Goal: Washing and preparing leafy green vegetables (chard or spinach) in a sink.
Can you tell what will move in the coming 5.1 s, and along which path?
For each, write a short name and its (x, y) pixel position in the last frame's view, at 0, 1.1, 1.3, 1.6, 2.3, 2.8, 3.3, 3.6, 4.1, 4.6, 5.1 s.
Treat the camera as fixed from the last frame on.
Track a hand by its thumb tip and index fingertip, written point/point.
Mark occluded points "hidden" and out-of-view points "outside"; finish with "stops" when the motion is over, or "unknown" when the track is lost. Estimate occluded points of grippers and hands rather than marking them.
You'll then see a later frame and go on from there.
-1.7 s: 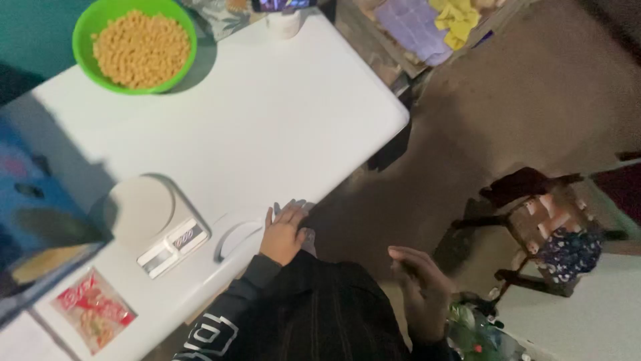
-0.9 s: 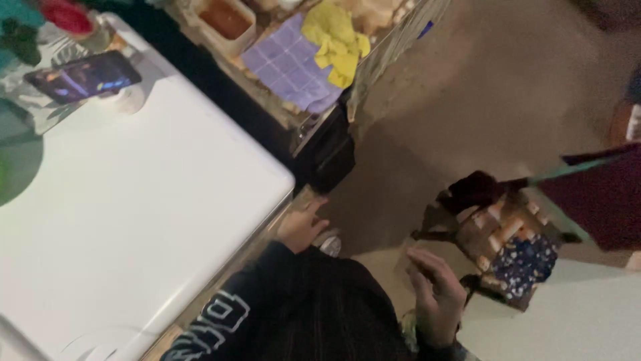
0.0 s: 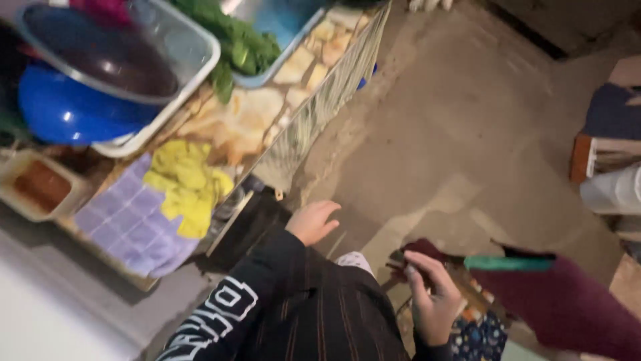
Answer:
left hand: (336, 224)/(337, 207) (356, 96)/(356, 69) (359, 68)/(353, 54) (350, 50)/(342, 37) (327, 42)/(314, 29) (348, 45)/(335, 32) (349, 46)/(335, 32) (349, 40)/(336, 36) (338, 51)/(325, 53) (313, 70)/(306, 68) (300, 92)/(283, 81)
right hand: (413, 268)/(411, 256) (443, 34)/(437, 29) (429, 3)/outside outside (422, 9)/(422, 8) outside outside outside outside outside outside

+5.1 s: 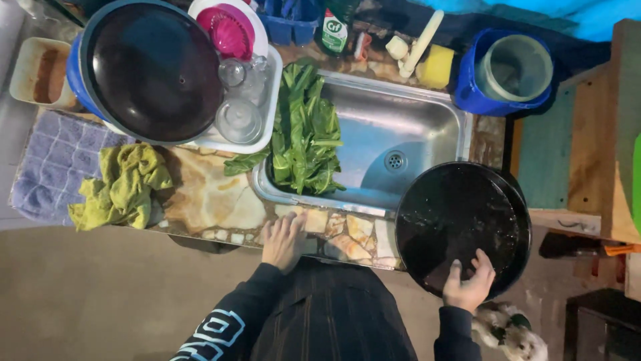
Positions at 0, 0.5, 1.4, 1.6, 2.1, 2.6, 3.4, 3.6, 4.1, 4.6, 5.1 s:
left hand: (303, 236)/(301, 216) (302, 236)/(298, 218) (298, 234)/(300, 224) (298, 235)/(300, 223) (304, 228)/(300, 227) (305, 234)/(299, 226) (300, 259)/(295, 251) (300, 275)/(296, 262) (294, 276)/(292, 265) (288, 266)/(286, 259) (299, 257)/(303, 250)
right hand: (456, 263)/(480, 250) (457, 250)/(481, 238) (453, 248)/(475, 234) (450, 257)/(470, 244) (444, 271)/(451, 260) (438, 259)/(439, 249) (415, 224)/(411, 218) (402, 216)/(399, 210) (394, 214)/(391, 208) (377, 241)/(374, 234) (381, 279)/(382, 272)

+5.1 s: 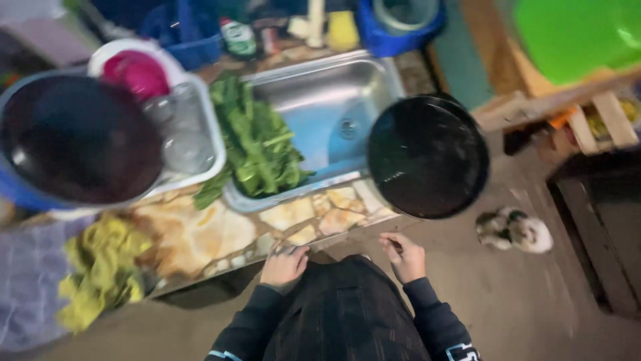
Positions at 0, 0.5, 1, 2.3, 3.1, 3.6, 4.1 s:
aluminum pot with handles: hidden hidden hidden hidden outside outside (635, 276)
left hand: (305, 257)/(306, 249) (392, 269)/(394, 262) (488, 303)/(492, 300) outside outside (635, 221)/(634, 223) (628, 315)/(604, 303)
right hand: (386, 242)/(384, 236) (462, 288)/(457, 282) outside/(540, 356) outside outside outside outside

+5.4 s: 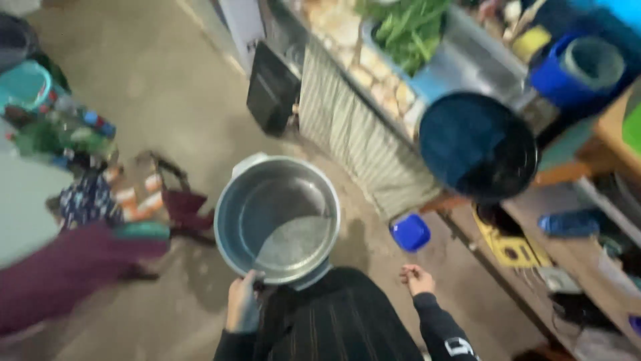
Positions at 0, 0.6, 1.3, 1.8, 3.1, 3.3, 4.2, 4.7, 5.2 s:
aluminum pot with handles: (277, 220) (291, 81) (331, 14) outside outside stops
left hand: (259, 272)/(262, 277) (261, 130)/(263, 135) (299, 54)/(299, 55) (309, 37)/(309, 39) (415, 38)/(453, 17) (430, 33)/(462, 14) (442, 35)/(448, 40) outside outside
right hand: (407, 269)/(405, 269) (371, 192)/(369, 188) (379, 63)/(378, 64) (370, 35)/(368, 40) (430, 9)/(432, 7) (452, 18)/(455, 18) outside outside outside

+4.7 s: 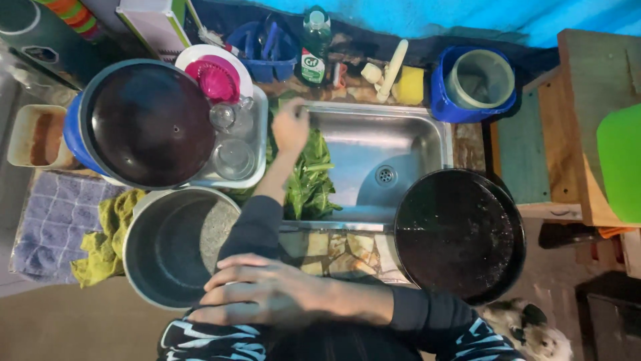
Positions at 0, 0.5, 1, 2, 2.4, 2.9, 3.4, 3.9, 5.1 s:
green chard leaf with stalk: hidden (306, 173) (315, 165) (325, 154) (373, 168) (372, 171) (388, 154) (407, 137) (393, 141)
left hand: (304, 113)/(301, 104) (300, 174)/(273, 151) (297, 182)/(291, 165) (319, 180)/(321, 170) (357, 184)/(360, 176) (356, 187)/(359, 182) (384, 150)/(376, 133) (391, 146)/(387, 147) (389, 135)/(389, 131)
right hand: (245, 333)/(197, 317) (324, 265)/(312, 236) (397, 160)/(399, 152) (403, 105)/(389, 94) (391, 130)/(384, 125) (398, 117)/(393, 128) (398, 129)/(397, 132) (419, 115)/(421, 114) (400, 142)/(405, 127)

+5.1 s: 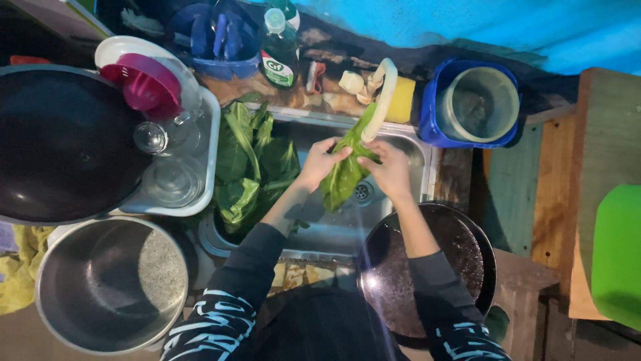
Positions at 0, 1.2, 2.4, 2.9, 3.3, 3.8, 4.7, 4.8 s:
green chard leaf with stalk: (353, 157) (351, 165) (367, 153) (361, 152) (365, 147) (345, 152) (343, 151) (344, 157)
left hand: (349, 150)/(350, 144) (339, 155)/(328, 147) (334, 167)/(326, 161) (335, 162)/(334, 137) (355, 158)/(346, 143) (337, 142)/(333, 139) (340, 150)/(334, 139) (340, 152)/(337, 138)
right hand: (359, 161)/(366, 144) (373, 145)/(377, 142) (394, 133)/(392, 128) (382, 141)/(376, 134) (379, 140)/(374, 128) (337, 166)/(349, 142) (358, 151)/(356, 150) (358, 149)/(358, 140)

